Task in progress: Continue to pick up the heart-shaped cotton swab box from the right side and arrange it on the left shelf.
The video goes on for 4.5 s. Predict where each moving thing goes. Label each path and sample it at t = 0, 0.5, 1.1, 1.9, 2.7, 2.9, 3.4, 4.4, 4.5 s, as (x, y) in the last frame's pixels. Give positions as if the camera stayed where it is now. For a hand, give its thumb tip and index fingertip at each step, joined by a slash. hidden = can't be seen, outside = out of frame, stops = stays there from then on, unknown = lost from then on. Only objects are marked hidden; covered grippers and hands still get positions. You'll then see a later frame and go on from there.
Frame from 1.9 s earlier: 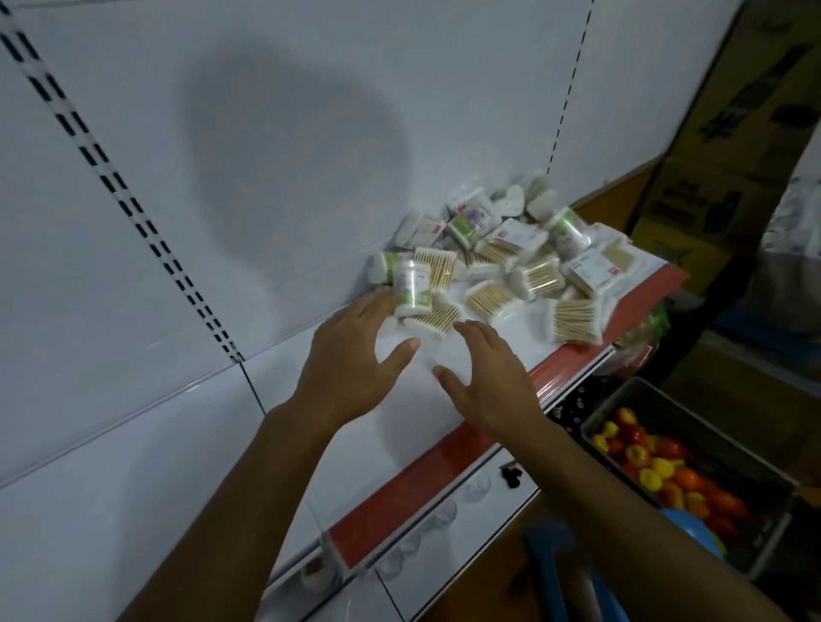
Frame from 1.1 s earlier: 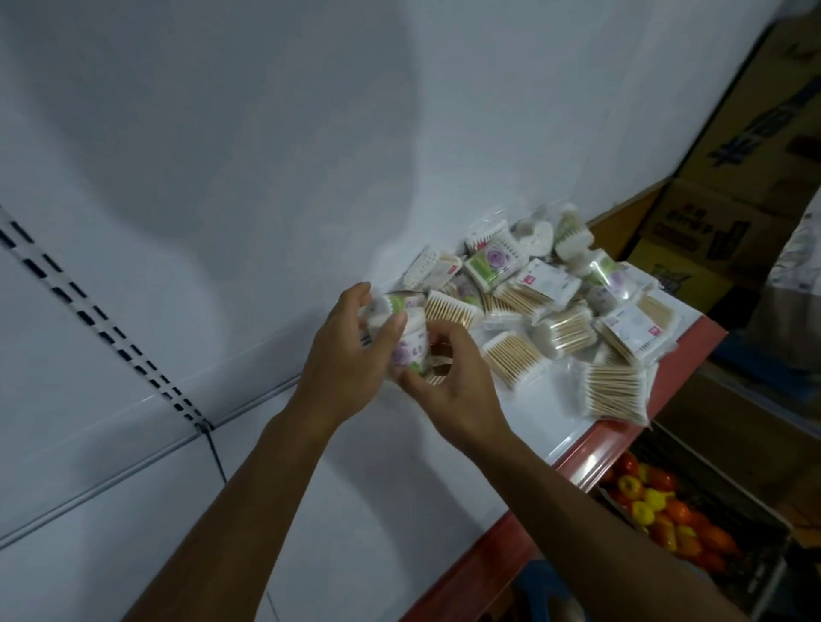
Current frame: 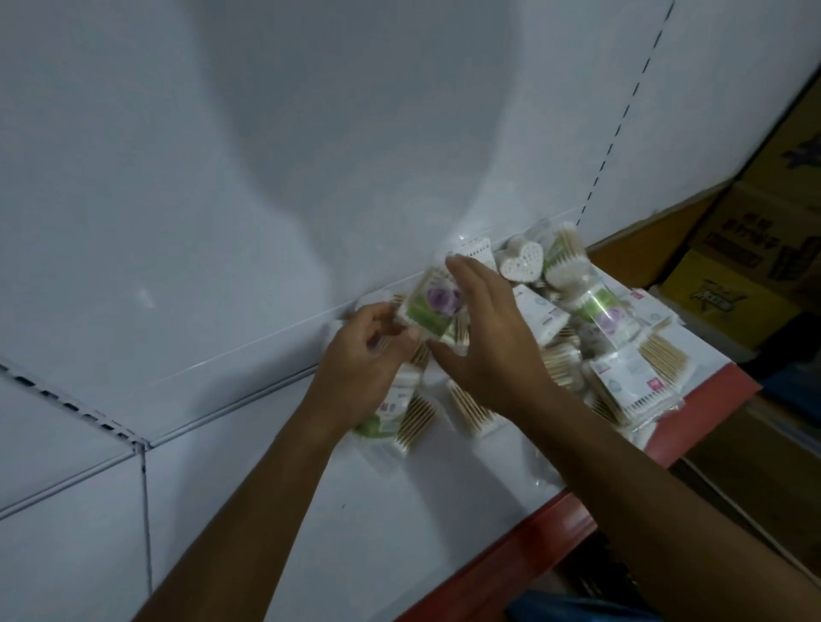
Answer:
heart-shaped cotton swab box with green label: (389, 408) (296, 474) outside hidden hidden hidden hidden hidden hidden
heart-shaped cotton swab box with green label: (431, 305) (332, 355) outside hidden hidden hidden outside hidden hidden
left hand: (421, 326)/(407, 307) (335, 381)/(335, 367) outside unknown
right hand: (425, 335)/(454, 259) (337, 353)/(364, 285) outside unknown

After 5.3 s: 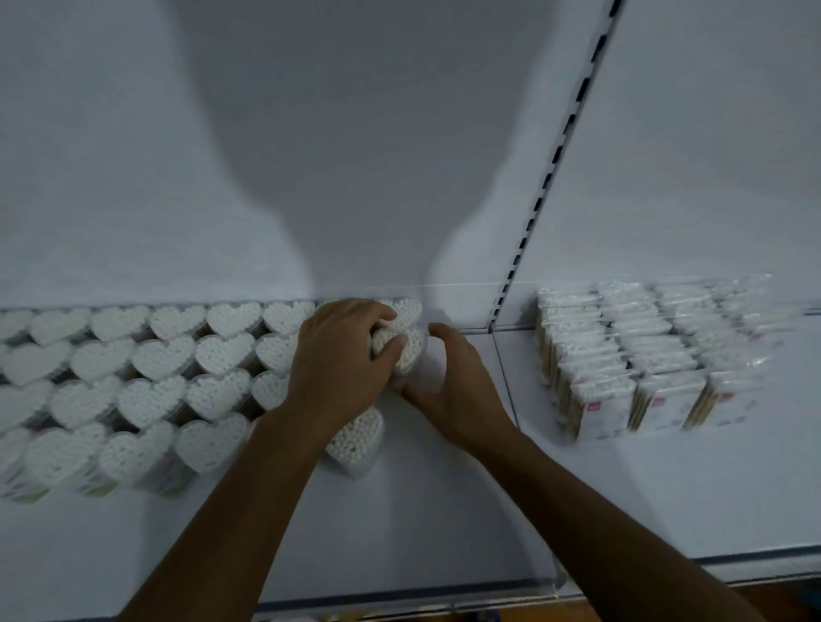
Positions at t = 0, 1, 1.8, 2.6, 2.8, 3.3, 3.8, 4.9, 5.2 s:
left hand: (402, 334)/(393, 318) outside outside outside outside outside outside outside outside
right hand: (389, 382)/(425, 323) outside outside outside outside outside outside outside outside

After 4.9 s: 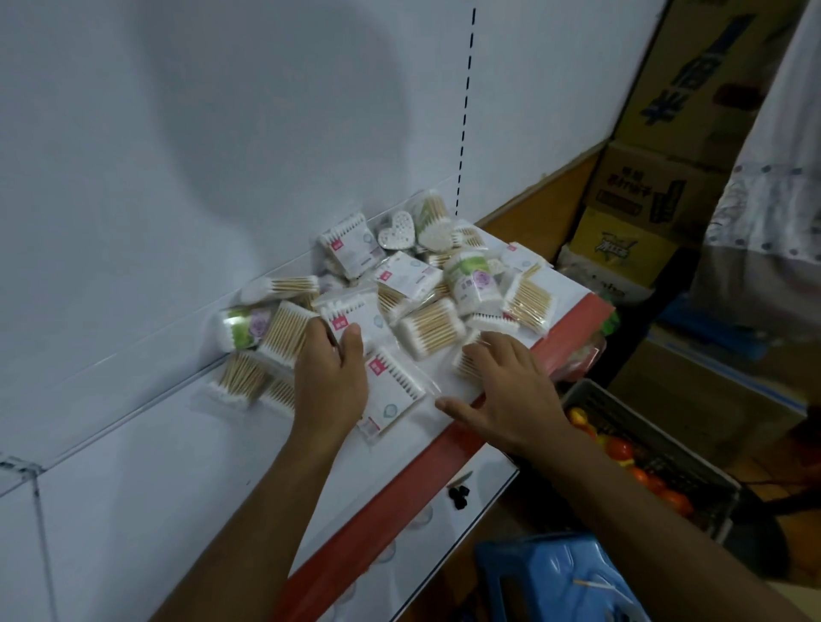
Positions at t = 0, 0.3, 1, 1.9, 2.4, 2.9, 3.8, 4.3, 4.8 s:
rectangular cotton swab pack: (354, 318) (334, 320) (13, 457) hidden hidden hidden hidden hidden outside
rectangular cotton swab pack: (387, 391) (376, 392) (140, 502) outside outside outside outside outside outside
rectangular cotton swab pack: (472, 359) (464, 349) (210, 447) outside outside outside hidden hidden hidden
left hand: (351, 321)/(348, 330) (332, 324)/(334, 330) outside/(4, 465) unknown
right hand: (440, 397)/(465, 349) (466, 356)/(461, 346) (220, 436)/(212, 420) outside outside outside outside outside outside

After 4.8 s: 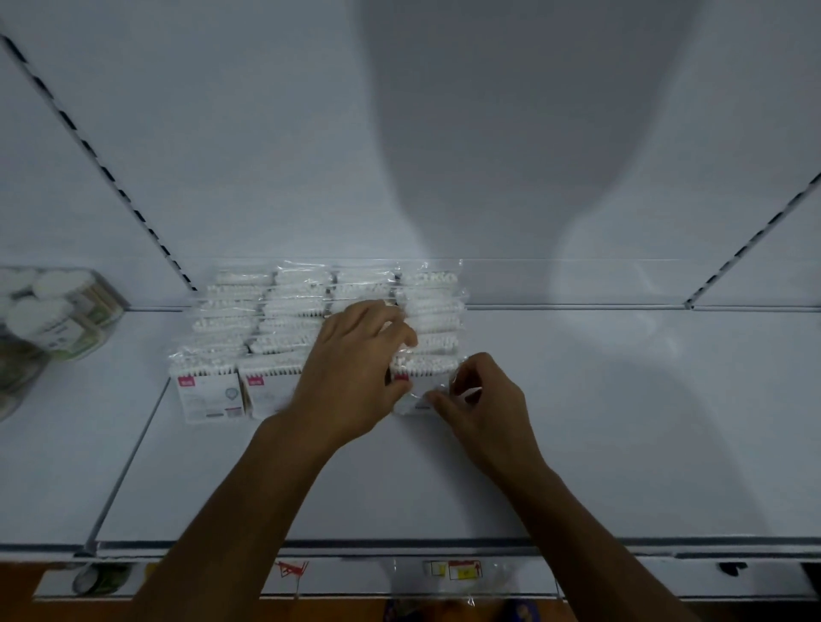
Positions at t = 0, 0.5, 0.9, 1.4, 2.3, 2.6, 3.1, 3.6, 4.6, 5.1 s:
left hand: (408, 391)/(409, 348) (416, 381)/(411, 343) (592, 354)/(570, 302) outside outside outside outside outside outside outside
right hand: (428, 393)/(454, 387) (424, 398)/(453, 393) (567, 381)/(585, 350) outside outside outside outside outside outside outside

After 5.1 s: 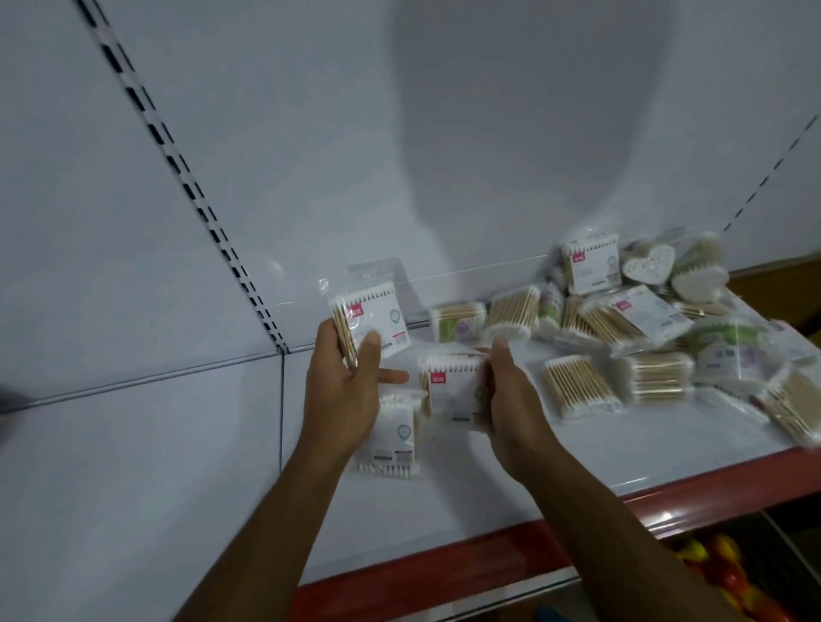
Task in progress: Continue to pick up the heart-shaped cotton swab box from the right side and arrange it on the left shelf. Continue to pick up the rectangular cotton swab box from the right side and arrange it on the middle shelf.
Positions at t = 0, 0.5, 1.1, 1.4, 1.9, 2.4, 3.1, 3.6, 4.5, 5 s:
rectangular cotton swab pack: (372, 321) (189, 371) outside outside outside outside outside outside outside outside
rectangular cotton swab pack: (391, 436) (270, 476) outside outside outside outside (9, 424) outside hidden hidden
rectangular cotton swab pack: (455, 387) (307, 416) outside (8, 405) (2, 392) (13, 382) (13, 382) hidden hidden hidden
left hand: (370, 331)/(370, 326) (214, 375)/(210, 368) outside outside outside outside outside outside outside (238, 361)/(254, 321)
right hand: (493, 335)/(450, 353) (309, 401)/(303, 388) (0, 435)/(23, 419) (19, 400)/(36, 398) (14, 394)/(33, 385) outside (7, 410)/(29, 410) outside (0, 436)/(68, 390) (279, 396)/(327, 348)

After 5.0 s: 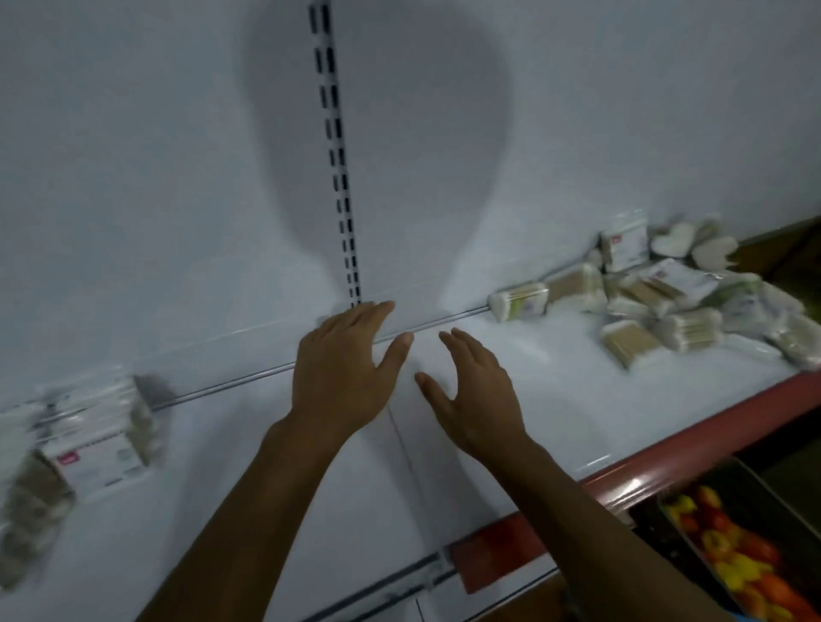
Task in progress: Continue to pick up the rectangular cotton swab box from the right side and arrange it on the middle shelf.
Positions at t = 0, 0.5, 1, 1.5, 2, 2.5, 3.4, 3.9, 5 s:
rectangular cotton swab pack: (575, 287) (575, 287) (574, 285) (555, 278) (525, 269) (522, 253) (512, 278) (550, 283) (255, 375)
rectangular cotton swab pack: hidden hidden (603, 268) (603, 268) (585, 272) (597, 286) (557, 329) (590, 335) (337, 451)
rectangular cotton swab pack: (631, 344) (631, 344) (631, 344) (631, 344) (631, 344) (631, 344) (619, 339) (611, 336) (354, 392)
left hand: (408, 331)/(389, 302) (566, 315)/(541, 289) (579, 280)/(566, 280) (561, 293)/(565, 267) (537, 278)/(528, 259) (535, 260)/(537, 249) (523, 285)/(523, 272) (563, 289)/(564, 277) (265, 381)/(251, 362)
right hand: (417, 369)/(443, 326) (585, 321)/(596, 287) (588, 301)/(590, 288) (601, 310)/(607, 291) (585, 288)/(579, 271) (590, 321)/(581, 312) (587, 348)/(599, 322) (623, 346)/(620, 331) (357, 387)/(362, 367)

